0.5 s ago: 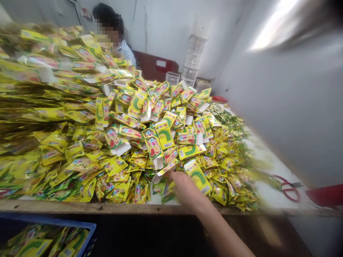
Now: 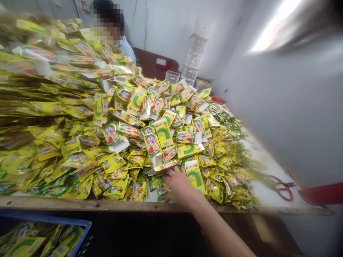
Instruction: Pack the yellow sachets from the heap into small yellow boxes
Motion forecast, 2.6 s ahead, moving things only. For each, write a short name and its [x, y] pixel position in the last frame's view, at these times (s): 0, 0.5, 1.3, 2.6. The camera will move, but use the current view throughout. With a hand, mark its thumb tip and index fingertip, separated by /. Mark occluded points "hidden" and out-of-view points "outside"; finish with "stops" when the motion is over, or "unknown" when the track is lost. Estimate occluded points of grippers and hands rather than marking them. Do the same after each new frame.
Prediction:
yellow sachet: hidden hidden [162, 188] [192, 189]
small yellow box with open white flap: [165, 166] [160, 165] [168, 170] [167, 180]
right hand: [164, 196]/[164, 182] [173, 175]/[169, 173] [168, 183]/[169, 178] [193, 186]/[192, 186]

